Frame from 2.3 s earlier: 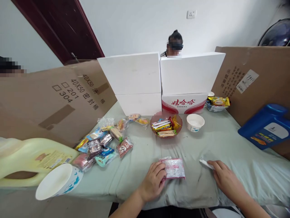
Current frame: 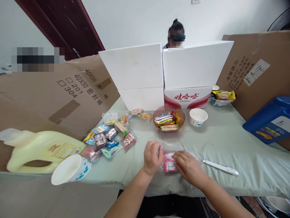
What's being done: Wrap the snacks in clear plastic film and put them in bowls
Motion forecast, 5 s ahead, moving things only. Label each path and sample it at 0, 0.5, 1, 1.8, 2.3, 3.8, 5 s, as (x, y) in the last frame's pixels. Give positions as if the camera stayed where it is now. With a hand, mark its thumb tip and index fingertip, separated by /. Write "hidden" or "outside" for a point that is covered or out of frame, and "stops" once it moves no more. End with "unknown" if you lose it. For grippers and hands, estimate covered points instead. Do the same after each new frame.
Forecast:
pink snack packet: (170, 162) (176, 163) (178, 166) (167, 110) (166, 113) stops
clear plastic film sheet: (172, 156) (175, 173) (173, 176) (168, 164) (167, 170) (165, 163) (172, 160)
left hand: (160, 146)/(162, 144) (164, 195)/(165, 195) (177, 175)/(175, 152) (165, 114)/(165, 107) (171, 156)/(173, 146) (144, 160)/(143, 159) (173, 170)/(174, 154)
right hand: (177, 164)/(172, 159) (193, 167)/(187, 166) (181, 178)/(182, 149) (181, 177)/(179, 155) (181, 182)/(178, 157) (187, 155)/(186, 148) (176, 160)/(173, 149)

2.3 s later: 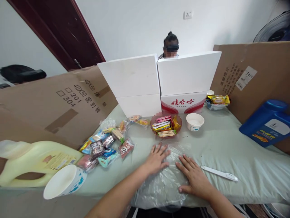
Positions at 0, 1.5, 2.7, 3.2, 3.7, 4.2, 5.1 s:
clear plastic film sheet: (164, 179) (163, 171) (170, 167) (168, 168) (170, 169) (171, 163) (171, 165)
left hand: (169, 163)/(170, 152) (142, 168)/(141, 167) (171, 178)/(172, 161) (149, 184)/(151, 166) (145, 177)/(148, 178) (152, 157)/(152, 157) (156, 160)/(155, 153)
right hand: (180, 190)/(175, 163) (185, 161)/(184, 154) (174, 167)/(171, 155) (187, 187)/(185, 164) (195, 184)/(191, 183) (190, 160)/(190, 160) (183, 189)/(183, 165)

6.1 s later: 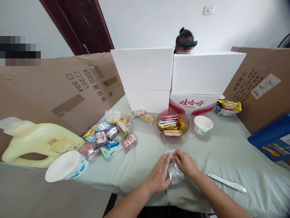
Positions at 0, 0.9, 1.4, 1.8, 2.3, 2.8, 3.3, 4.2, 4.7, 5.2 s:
clear plastic film sheet: (174, 169) (175, 169) (177, 164) (178, 168) (181, 174) (178, 165) (175, 171) hidden hidden hidden
white utility knife: (227, 183) (227, 183) (227, 183) (227, 183) (227, 183) (227, 183) (227, 183) (227, 183) (223, 181) (221, 180)
yellow snack packet: (148, 118) (148, 118) (148, 118) (148, 118) (148, 118) (148, 118) (148, 118) (148, 118) (149, 119) (148, 134)
clear plastic film sheet: (148, 118) (148, 118) (148, 118) (148, 118) (148, 118) (148, 118) (148, 118) (148, 118) (149, 119) (148, 134)
left hand: (171, 176)/(171, 155) (172, 166)/(176, 159) (175, 169)/(177, 156) (175, 173)/(180, 163) (173, 171)/(177, 171) (169, 170)/(177, 167) (172, 174)/(175, 174) (165, 164)/(170, 164) (149, 126)/(150, 117) (149, 135)/(148, 135)
right hand: (176, 156)/(174, 156) (181, 181)/(179, 169) (185, 184)/(178, 173) (183, 196)/(178, 182) (184, 191)/(179, 192) (181, 160)/(181, 162) (175, 173)/(174, 157) (198, 121)/(198, 121) (202, 142)/(200, 138) (219, 181)/(215, 171)

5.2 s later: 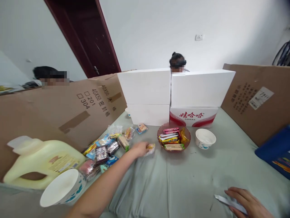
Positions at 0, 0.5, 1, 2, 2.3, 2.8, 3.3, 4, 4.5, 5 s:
white utility knife: (231, 204) (206, 192) (192, 180) (236, 200) stops
yellow snack packet: (150, 148) (177, 179) (179, 181) (177, 181) (177, 181) (176, 178) (178, 140) stops
clear plastic film sheet: (150, 149) (177, 177) (179, 178) (175, 171) (178, 185) (173, 183) (176, 187) (178, 201) (176, 189) (175, 188)
left hand: (150, 150)/(149, 149) (176, 167)/(176, 166) (172, 176)/(173, 170) (165, 183)/(171, 176) (165, 191)/(165, 184) (168, 193)/(168, 175) (169, 197)/(168, 184) outside (155, 178)/(157, 174) (153, 177)/(153, 174)
right hand: (230, 205)/(225, 192) (213, 196)/(205, 190) (204, 188)/(191, 179) (188, 184)/(183, 180) (195, 188)/(189, 183) (186, 185)/(177, 174) (177, 154)/(173, 149) outside (200, 187)/(197, 181) (200, 180)/(200, 174)

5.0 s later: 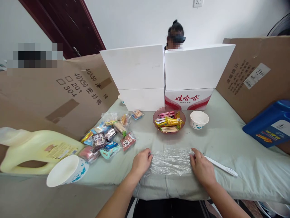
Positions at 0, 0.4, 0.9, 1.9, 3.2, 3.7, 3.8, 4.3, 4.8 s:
clear plastic film sheet: (170, 162) (172, 162) (172, 161) (165, 161) (171, 164) (168, 156) (168, 159) (166, 161) (170, 162)
left hand: (150, 156)/(150, 154) (158, 153)/(157, 153) (154, 150)/(158, 149) (152, 156)/(152, 145) (138, 173)/(145, 174) (144, 153)/(143, 155) (143, 152)/(144, 154) (141, 156)/(143, 151) (173, 175)/(174, 157)
right hand: (192, 155)/(192, 149) (192, 152)/(191, 149) (189, 153)/(190, 149) (177, 163)/(177, 148) (199, 182)/(195, 180) (194, 162)/(191, 162) (192, 159)/(190, 159) (188, 159)/(188, 157) (193, 157)/(191, 153)

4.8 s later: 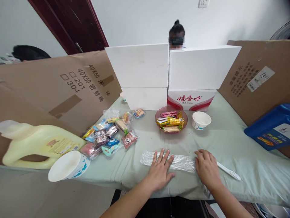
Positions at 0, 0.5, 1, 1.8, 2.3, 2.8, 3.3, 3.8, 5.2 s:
clear plastic film sheet: (171, 162) (168, 164) (189, 173) (187, 165) (188, 166) (187, 165) (190, 164) (190, 158) hidden
left hand: (174, 175)/(175, 156) (152, 165)/(151, 153) (181, 178)/(187, 171) (178, 187)/(186, 179) (186, 184)/(186, 179) (183, 182)/(185, 183) (184, 156)/(184, 157) (187, 161)/(189, 162) (170, 173)/(173, 170)
right hand: (195, 157)/(193, 153) (187, 188)/(186, 167) (205, 212)/(201, 211) (186, 149)/(185, 148) (187, 152)/(183, 147) (188, 193)/(182, 168) (194, 161)/(193, 155) (194, 160)/(190, 157) (193, 116)/(196, 119)

